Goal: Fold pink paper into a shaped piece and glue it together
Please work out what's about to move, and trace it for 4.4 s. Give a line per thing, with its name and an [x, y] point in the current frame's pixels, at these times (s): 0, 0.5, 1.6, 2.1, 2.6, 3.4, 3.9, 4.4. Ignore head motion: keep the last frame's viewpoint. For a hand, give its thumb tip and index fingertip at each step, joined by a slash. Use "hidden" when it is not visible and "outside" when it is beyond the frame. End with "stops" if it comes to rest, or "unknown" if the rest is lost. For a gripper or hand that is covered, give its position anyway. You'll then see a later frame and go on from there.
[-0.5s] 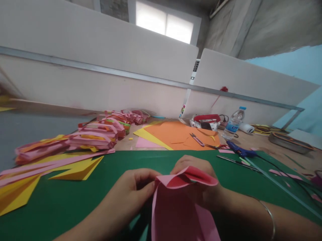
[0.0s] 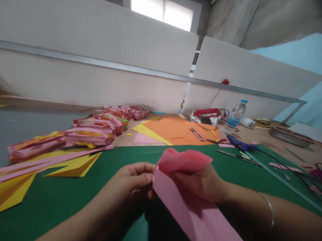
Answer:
folded pink paper: [189, 194] [200, 187] [176, 188] [171, 199] [171, 199] [169, 208] [167, 206] [165, 205]
left hand: [160, 179]/[161, 176] [164, 183]/[165, 189] [158, 184]/[158, 184] unknown
right hand: [173, 173]/[165, 175] [175, 178]/[172, 172] [172, 168]/[164, 165] [170, 177]/[165, 179] [171, 175]/[165, 179] [169, 186]/[160, 189] unknown

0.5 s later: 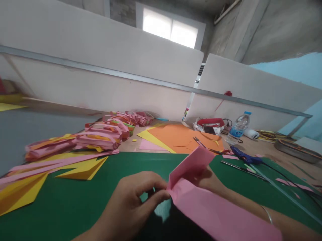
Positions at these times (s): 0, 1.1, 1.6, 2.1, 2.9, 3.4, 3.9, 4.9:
folded pink paper: [206, 197] [182, 197] [177, 208] [176, 208] [175, 218] [172, 216] [170, 215] [176, 228]
left hand: [171, 191]/[171, 198] [164, 192]/[163, 192] unknown
right hand: [181, 186]/[178, 180] [177, 176]/[170, 173] [176, 186]/[171, 188] [177, 183]/[172, 188] [175, 195]/[166, 197] unknown

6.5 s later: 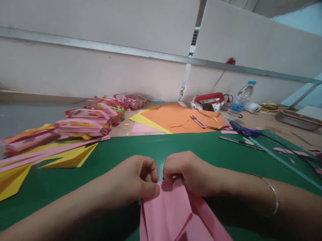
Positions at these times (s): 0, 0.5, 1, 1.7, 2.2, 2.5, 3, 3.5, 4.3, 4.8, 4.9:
folded pink paper: [174, 213] [172, 200] [172, 197] [179, 194] [178, 194] [183, 197] [185, 201] [179, 206] [181, 207] [180, 210] [181, 206]
left hand: [158, 190]/[155, 184] [161, 177]/[160, 174] [167, 180]/[165, 187] [170, 176]/[167, 187] [166, 184]/[155, 198] [167, 181]/[162, 194] [163, 191]/[163, 201] [164, 191]/[166, 204] [172, 183]/[168, 204] [176, 186]/[172, 209] [166, 187]/[167, 197]
right hand: [175, 181]/[170, 189] [171, 181]/[174, 177] [174, 193]/[180, 175] [174, 176]/[182, 178] [177, 165]/[183, 173] [180, 174]/[187, 179] [180, 176]/[183, 184] [181, 185]/[186, 191] [185, 185]/[181, 187] [185, 197]/[190, 198] [187, 189]/[188, 187]

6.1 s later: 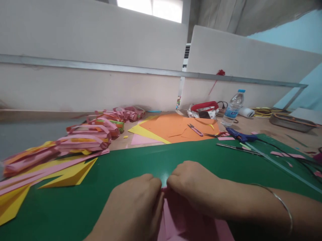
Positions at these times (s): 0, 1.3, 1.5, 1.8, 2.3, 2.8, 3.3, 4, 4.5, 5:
folded pink paper: [184, 220] [164, 208] [170, 196] [165, 160] [153, 167] [150, 169] [154, 169] [158, 168] [157, 170] [157, 173]
right hand: [179, 192]/[179, 195] [169, 194]/[159, 199] [176, 167]/[171, 170] [183, 151]/[178, 145] [172, 163]/[171, 154] [171, 177]/[168, 180] [169, 184]/[174, 187] [167, 190]/[171, 189] [172, 179]/[170, 178] [174, 183]/[170, 178]

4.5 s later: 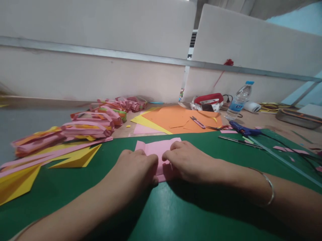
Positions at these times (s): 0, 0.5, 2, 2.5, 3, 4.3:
folded pink paper: [159, 157] [158, 160] [162, 164] [165, 136] [163, 129] [158, 146]
left hand: [156, 175]/[152, 171] [154, 176]/[149, 162] [145, 186]/[150, 149] unknown
right hand: [173, 166]/[171, 165] [174, 170]/[171, 165] [177, 186]/[176, 189] [183, 155]/[165, 134] [182, 156]/[175, 152] [169, 161]/[170, 161]

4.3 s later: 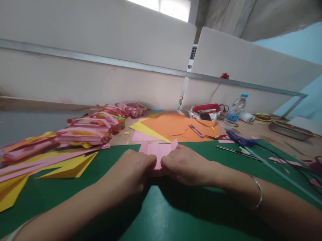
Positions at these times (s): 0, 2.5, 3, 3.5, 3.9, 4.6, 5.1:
folded pink paper: [158, 155] [160, 157] [162, 158] [161, 158] [158, 143] [154, 142] [160, 143]
right hand: [169, 172]/[170, 172] [176, 182]/[178, 188] [176, 184]/[177, 190] [172, 189]/[176, 193] [166, 153]/[167, 157] [171, 165]/[160, 159] [160, 161]/[153, 159]

